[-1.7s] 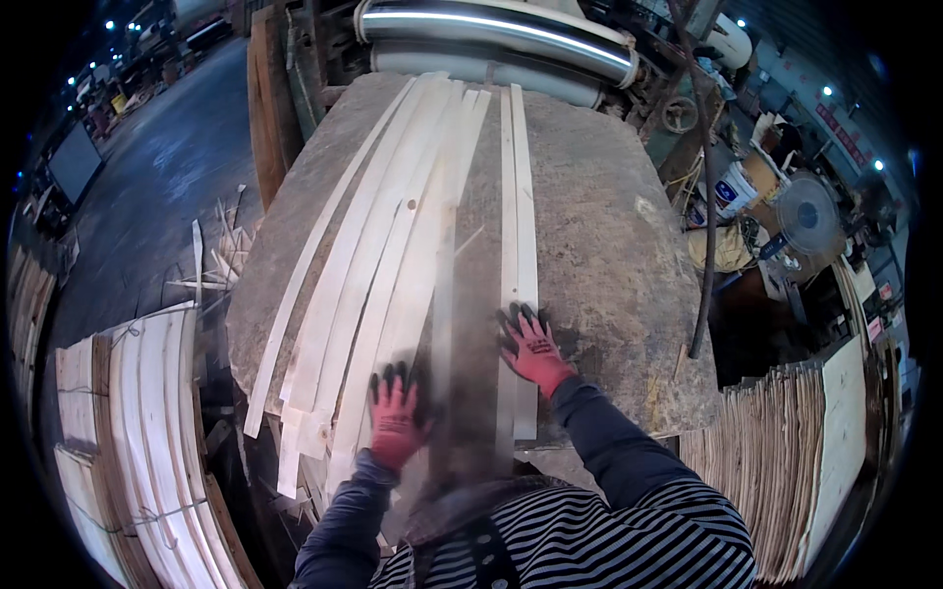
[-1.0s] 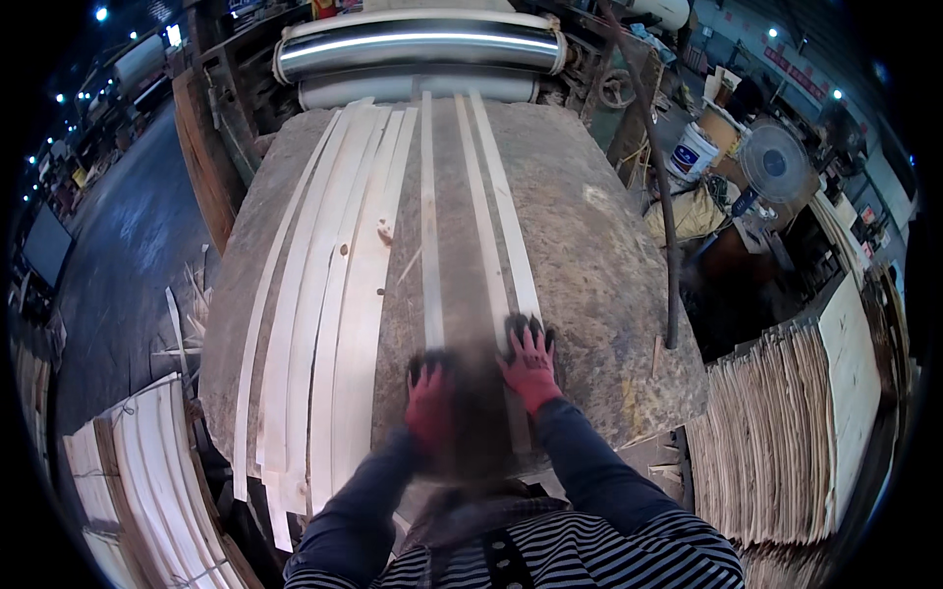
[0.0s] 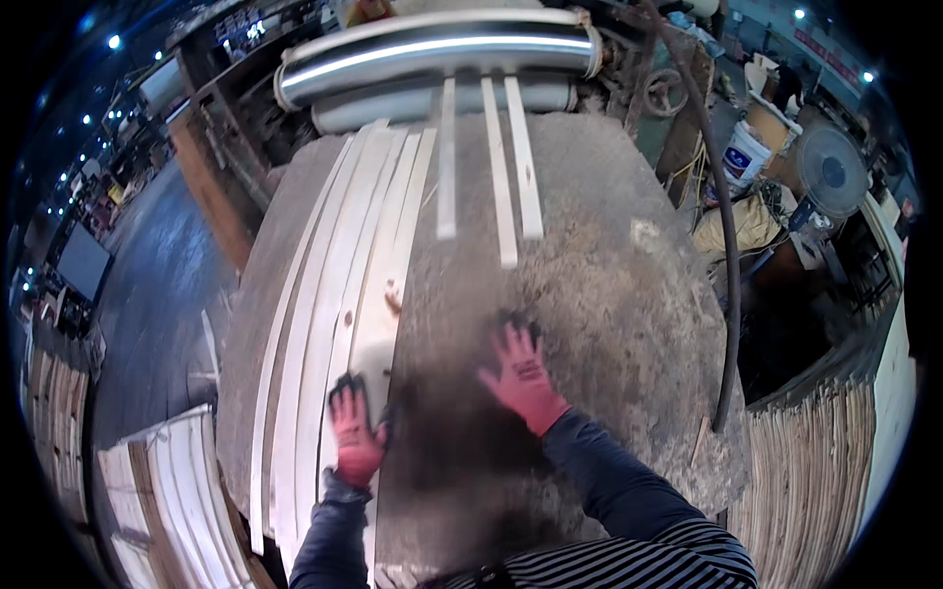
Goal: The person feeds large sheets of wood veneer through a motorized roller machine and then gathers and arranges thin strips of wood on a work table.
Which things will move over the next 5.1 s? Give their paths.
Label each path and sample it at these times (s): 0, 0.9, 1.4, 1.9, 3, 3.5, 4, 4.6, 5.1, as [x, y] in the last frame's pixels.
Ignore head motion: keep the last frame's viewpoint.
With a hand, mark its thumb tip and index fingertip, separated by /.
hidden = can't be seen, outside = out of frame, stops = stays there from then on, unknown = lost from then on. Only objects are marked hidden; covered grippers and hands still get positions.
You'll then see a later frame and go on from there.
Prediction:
veneer strip with brown blotches: [393, 294] [526, 326] [526, 292] [535, 205] hidden hidden hidden hidden hidden
pale veneer strip: hidden [420, 318] [455, 301] [455, 301] [491, 296] [520, 286] [519, 305] [532, 304] [521, 289]
veneer strip with round knot: [346, 331] [364, 355] [400, 323] [415, 286] [358, 307] [377, 307] [385, 319] [367, 332] [375, 310]
tan veneer strip: hidden [374, 313] [374, 313] [374, 313] [356, 318] [410, 278] [441, 293] [420, 319] [455, 301]
left hand: [385, 422]/[361, 384] [426, 510]/[409, 481] [451, 478]/[429, 443] [429, 459]/[409, 422] [376, 443]/[335, 414] [424, 463]/[388, 421] [424, 488]/[400, 455] [396, 475]/[381, 438] [430, 469]/[412, 425]
right hand: [479, 376]/[490, 335] [476, 480]/[483, 447] [507, 453]/[525, 416] [503, 312]/[518, 281] [483, 407]/[493, 370] [501, 369]/[510, 334] [439, 472]/[439, 436] [523, 455]/[536, 416] [461, 401]/[464, 365]

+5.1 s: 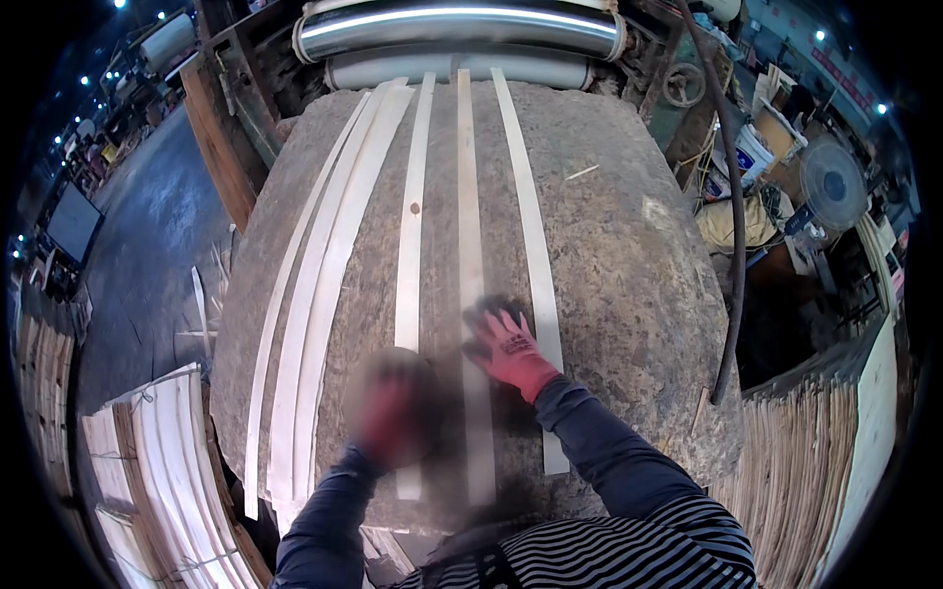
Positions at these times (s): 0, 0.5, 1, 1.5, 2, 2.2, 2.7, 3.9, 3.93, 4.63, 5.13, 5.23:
pale veneer strip: [536, 250] [523, 196] [511, 126] [511, 126] hidden hidden hidden hidden hidden hidden hidden hidden
veneer strip with round knot: [411, 250] [434, 168] [408, 109] [408, 109] hidden hidden hidden hidden hidden hidden hidden hidden
tan veneer strip: [470, 258] [474, 202] [459, 121] [459, 121] hidden hidden hidden hidden hidden hidden hidden hidden
rough-edged veneer strip: hidden hidden [349, 217] [378, 344] [525, 325] [507, 320] [539, 234] [535, 218] [539, 215] [499, 78] stops
pale veneer strip: hidden hidden hidden [368, 343] [467, 325] [433, 312] [478, 236] [462, 209] [464, 211] [381, 76] stops
pale veneer strip: hidden hidden hidden [318, 364] [402, 345] [394, 305] [421, 237] [402, 60] [402, 60] hidden hidden hidden
pale veneer strip: hidden hidden hidden hidden [341, 295] [341, 295] [341, 295] [341, 295] [341, 295] [344, 245] [450, 286] [481, 285]
pale veneer strip: hidden hidden hidden hidden [323, 296] [323, 296] [323, 296] [323, 296] [323, 296] [329, 250] [394, 303] [394, 311]
left hand: [437, 429]/[421, 382] [476, 347]/[466, 310] [322, 373]/[291, 339] [404, 480]/[380, 447] [468, 456]/[448, 418] [442, 410]/[427, 374] [435, 386]/[420, 348] [521, 354]/[504, 319] [525, 363]/[508, 328] [373, 325]/[344, 286] [419, 468]/[392, 432] [442, 475]/[412, 439]
right hand: [472, 358]/[475, 323] [492, 325]/[501, 291] [475, 341]/[481, 297] [416, 404]/[423, 369] [516, 377]/[527, 346] [478, 415]/[487, 385] [478, 345]/[488, 309] [539, 350]/[543, 315] [544, 357]/[548, 322] [454, 287]/[461, 248] [430, 376]/[439, 338] [457, 378]/[468, 340]

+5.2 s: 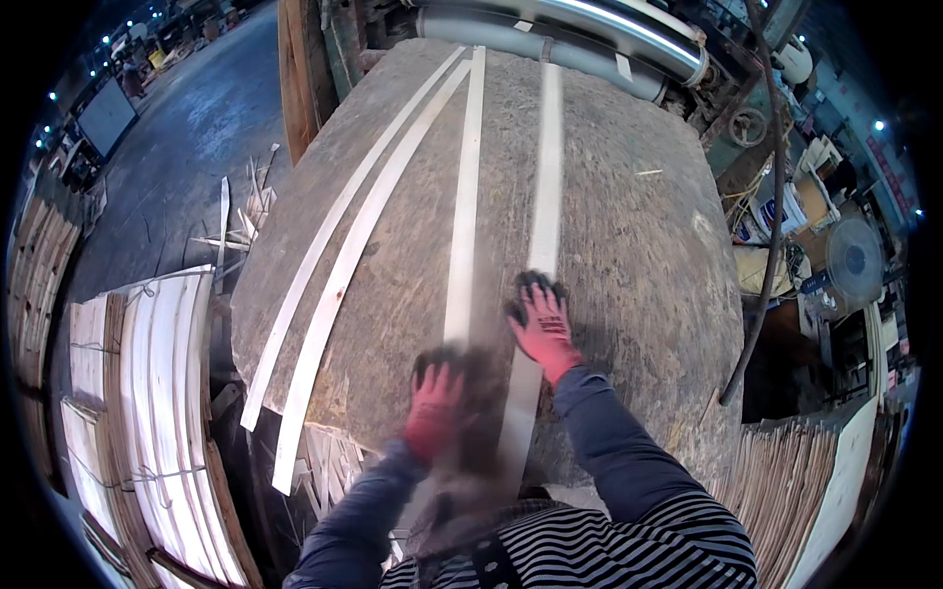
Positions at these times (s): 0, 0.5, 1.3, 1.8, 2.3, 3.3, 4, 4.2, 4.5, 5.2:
pale veneer strip: [545, 243] [645, 263] [609, 118] [609, 118] hidden hidden hidden hidden hidden hidden
pale veneer strip: [461, 243] [529, 219] [555, 102] [555, 102] hidden hidden hidden hidden hidden hidden
veneer strip with small knot: [351, 250] [351, 250] [421, 157] [431, 278] [483, 240] [396, 116] hidden hidden hidden hidden
narrow veneer strip: [321, 239] [321, 239] [346, 185] [331, 239] [393, 213] [353, 116] hidden hidden hidden hidden
left hand: [473, 413]/[454, 368] [512, 401]/[504, 356] [349, 284]/[324, 246] [311, 339]/[283, 307] [376, 386]/[353, 346] [226, 385]/[206, 366] [344, 481]/[333, 481] [330, 454]/[311, 455] [342, 450]/[336, 456] [328, 453]/[327, 447]
right hand: [510, 320]/[528, 287] [529, 406]/[545, 370] [532, 260]/[546, 223] [421, 417]/[435, 372] [453, 398]/[471, 360] [376, 402]/[364, 342] [341, 446]/[354, 446] [330, 437]/[344, 436] [328, 431]/[339, 431] [319, 426]/[323, 430]

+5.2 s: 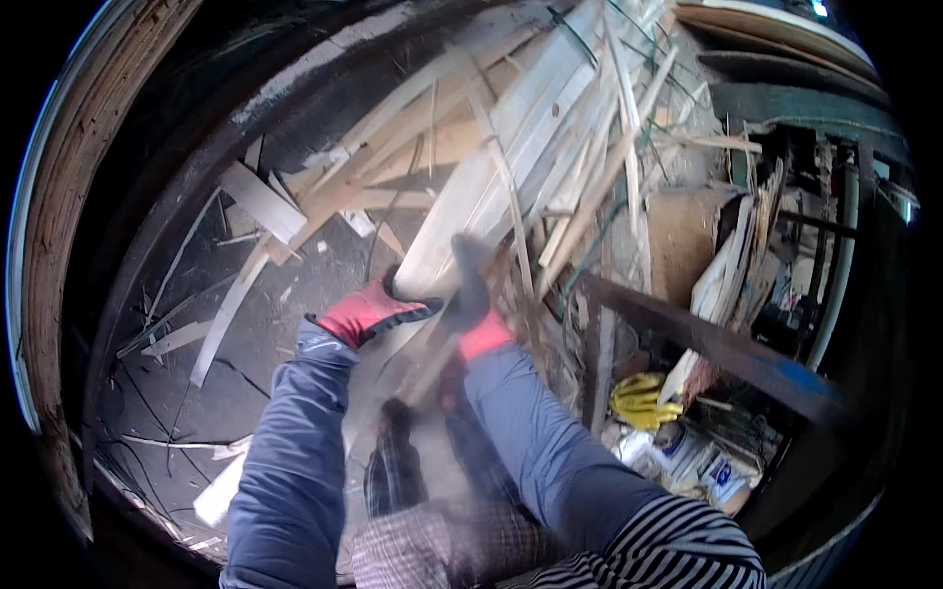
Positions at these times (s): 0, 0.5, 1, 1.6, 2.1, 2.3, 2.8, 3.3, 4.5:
bundle of veneer strips: [449, 236] [308, 331] [371, 259] [403, 300] outside hidden hidden hidden hidden
left hand: [426, 313]/[402, 270] [212, 411]/[212, 358] [330, 322]/[314, 281] [353, 432]/[350, 380] outside unknown
right hand: [462, 244]/[433, 238] [279, 364]/[303, 320] [406, 252]/[408, 244] [445, 312]/[397, 303] outside outside unknown

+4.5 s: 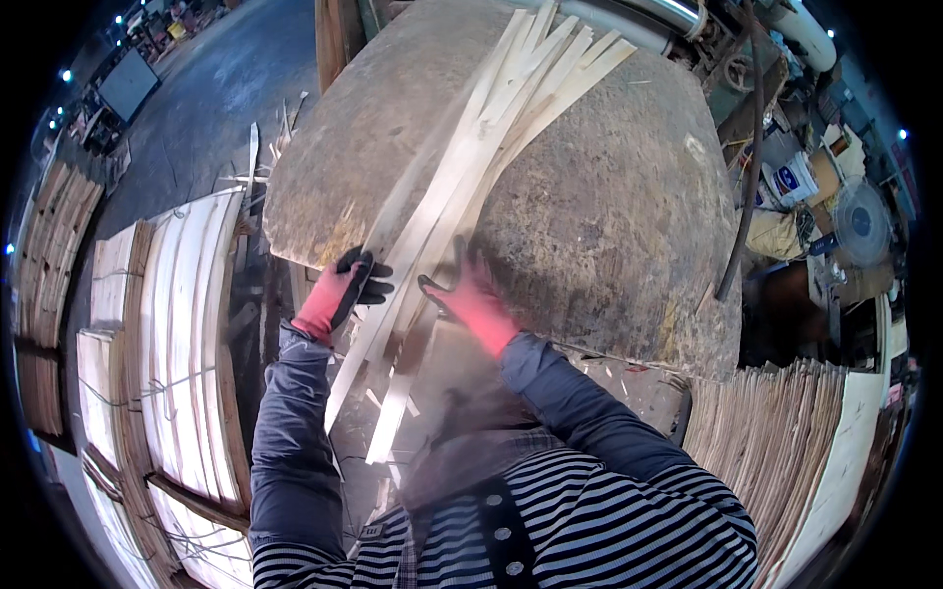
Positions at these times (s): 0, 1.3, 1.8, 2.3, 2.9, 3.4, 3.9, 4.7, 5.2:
bundle of veneer strips: [454, 199] [449, 177] [461, 163] [440, 119] [421, 101] stops
gray-stained veneer strip: hidden [483, 160] [608, 148] [645, 143] [630, 141] [629, 130] [617, 114] [625, 57] [625, 57]
tan veneer strip: hidden hidden hidden [565, 101] [545, 109] [521, 100] [581, 108] [588, 49] [588, 49]
broken veneer strip: hidden hidden hidden [475, 174] [479, 153] [461, 140] [474, 144] [478, 137] [546, 175]
left hand: [368, 256]/[380, 255] [339, 233]/[317, 210] [449, 284]/[425, 238] [371, 241]/[369, 229] [504, 190]/[502, 160] [479, 186]/[469, 161] [544, 247]/[544, 219] [486, 194]/[474, 154] [476, 300]/[471, 252]
right hand: [424, 287]/[464, 240] [447, 238]/[491, 190] [613, 283]/[608, 270] [601, 287]/[594, 274] [606, 290]/[608, 287] [601, 271]/[598, 259] [569, 256]/[579, 222] [539, 163]/[544, 138] [506, 224]/[510, 198]

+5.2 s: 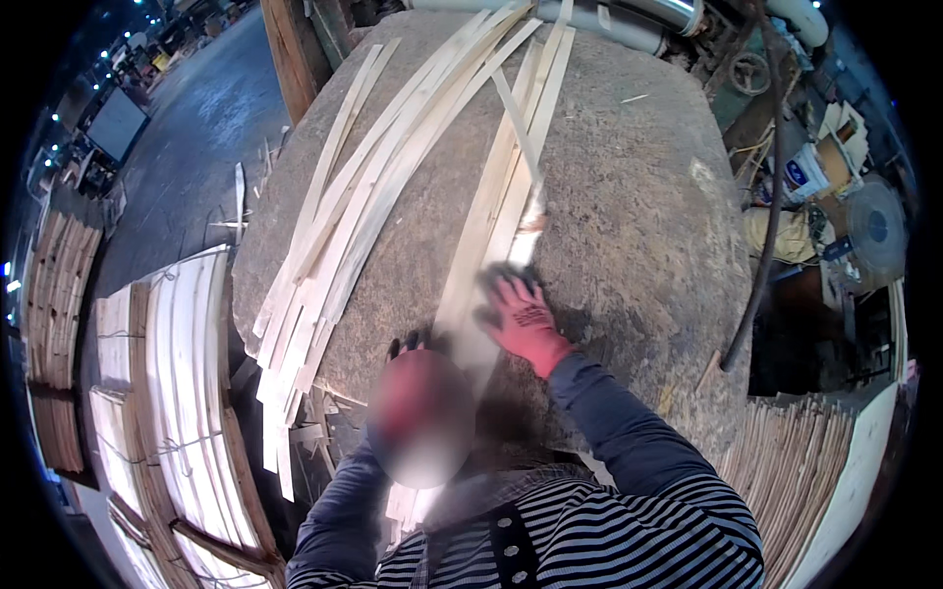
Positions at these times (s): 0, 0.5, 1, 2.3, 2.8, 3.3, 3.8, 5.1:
broken veneer strip: [520, 258] [566, 278] [623, 272] hidden [299, 276] [371, 197] [360, 260] hidden
short veneer piece: [517, 125] [574, 115] [574, 115] [574, 115] [581, 120] [519, 77] outside hidden
pale veneer strip: [508, 221] [540, 256] [578, 198] [578, 214] stops
tan veneer strip: [469, 250] [441, 244] [471, 206] [471, 206] [471, 206] [461, 207] [438, 271] [514, 143]
left hand: [451, 398]/[441, 351] [395, 335]/[375, 303] [548, 356]/[548, 319] [436, 429]/[446, 395] [347, 421]/[328, 371] [404, 350]/[393, 314] [387, 368]/[377, 329] [418, 278]/[407, 228]
right hand: [478, 317]/[484, 279] [532, 335]/[546, 299] [620, 262]/[630, 235] [641, 221]/[676, 203] [626, 210]/[631, 207] [571, 245]/[562, 234] [560, 194]/[531, 173] [464, 267]/[462, 226]

